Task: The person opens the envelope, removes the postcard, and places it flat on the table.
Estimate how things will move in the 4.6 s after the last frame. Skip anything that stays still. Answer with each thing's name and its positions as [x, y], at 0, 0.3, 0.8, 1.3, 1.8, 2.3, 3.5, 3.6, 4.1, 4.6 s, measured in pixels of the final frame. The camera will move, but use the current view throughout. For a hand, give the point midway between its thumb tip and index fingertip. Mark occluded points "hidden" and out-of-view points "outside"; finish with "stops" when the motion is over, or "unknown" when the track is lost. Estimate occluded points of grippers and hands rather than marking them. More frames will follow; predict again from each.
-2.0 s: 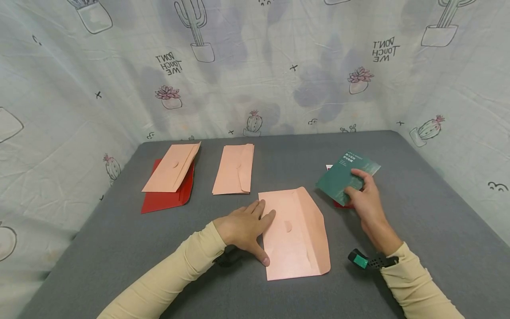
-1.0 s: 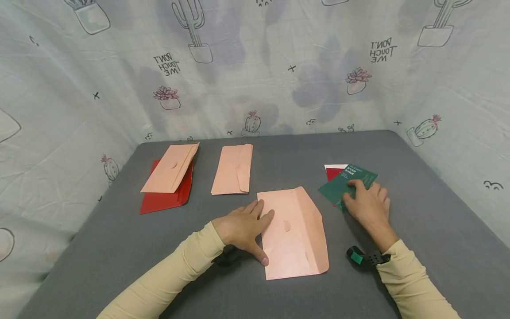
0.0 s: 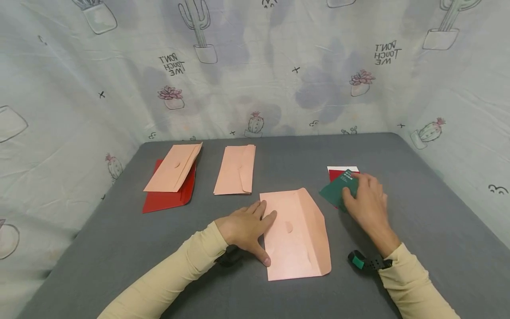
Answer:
pink envelope: [292, 235] [292, 235] [292, 235] [293, 235] [293, 233] [296, 225] [302, 186] [299, 183] [264, 170] [219, 146]
right hand: [348, 182] [328, 183] [313, 194] [311, 199] [307, 213] [305, 210] [338, 174] [339, 178] [322, 194] [321, 197]

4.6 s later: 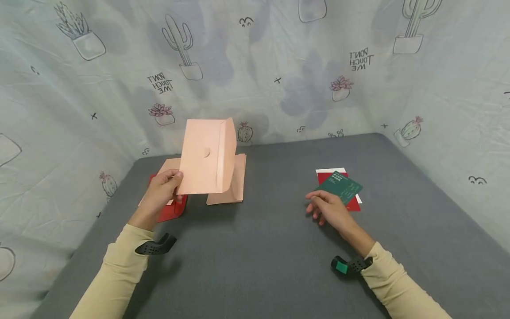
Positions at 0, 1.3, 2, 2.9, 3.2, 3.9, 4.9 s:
pink envelope: [207, 157] [165, 188] stops
pink envelope: [234, 184] [234, 184] [234, 184] [227, 176] [227, 176] [235, 178] [278, 224]
left hand: [180, 175] [140, 205] [141, 180] [225, 178] [226, 179] [214, 173] [259, 218]

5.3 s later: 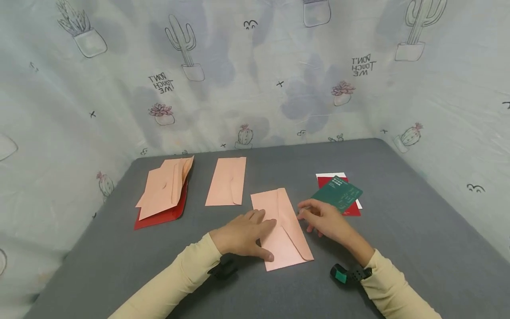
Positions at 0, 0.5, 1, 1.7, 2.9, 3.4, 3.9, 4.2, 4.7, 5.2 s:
left hand: [271, 240] [269, 245] [267, 242] [267, 241] [260, 248] unknown
right hand: [297, 213] [283, 230] [275, 242] [283, 230] [294, 227] [292, 228] [291, 226] [290, 227] [286, 232] [286, 228]

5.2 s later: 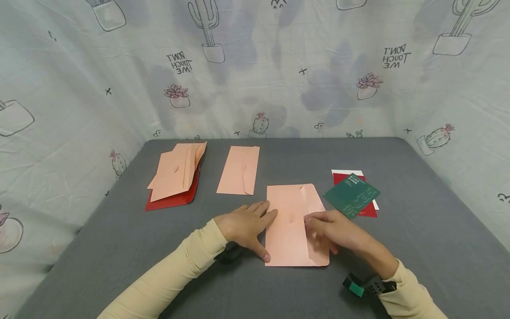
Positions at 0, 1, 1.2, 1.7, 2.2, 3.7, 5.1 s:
white postcard: hidden [308, 212] [309, 216] [310, 223] [310, 228] [311, 225] [316, 220]
right hand: [302, 224] [303, 224] [305, 224] [304, 212] [308, 211] [316, 208] [321, 204]

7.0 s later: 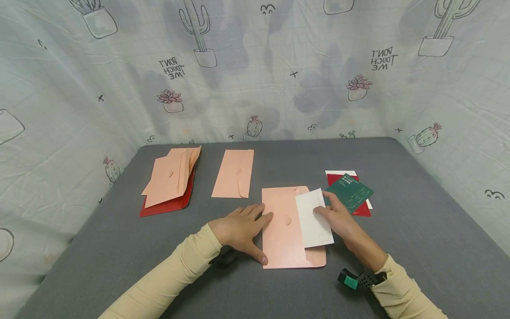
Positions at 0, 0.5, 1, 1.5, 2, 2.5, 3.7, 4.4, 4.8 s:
white postcard: [312, 219] [312, 218] [313, 217] [315, 216] [318, 214] stops
right hand: [317, 202] [318, 201] [319, 200] [322, 198] [325, 197] [327, 196] [328, 194] stops

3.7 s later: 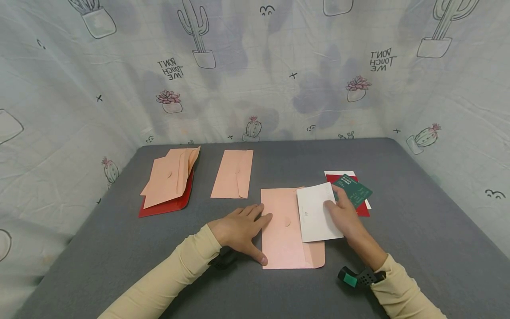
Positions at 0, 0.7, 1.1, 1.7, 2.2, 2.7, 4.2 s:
white postcard: [319, 213] [320, 212] [320, 212] [322, 209] [324, 207] [327, 205] [335, 202]
right hand: [327, 194] [328, 193] [328, 193] [332, 191] [335, 189] [338, 187] [349, 184]

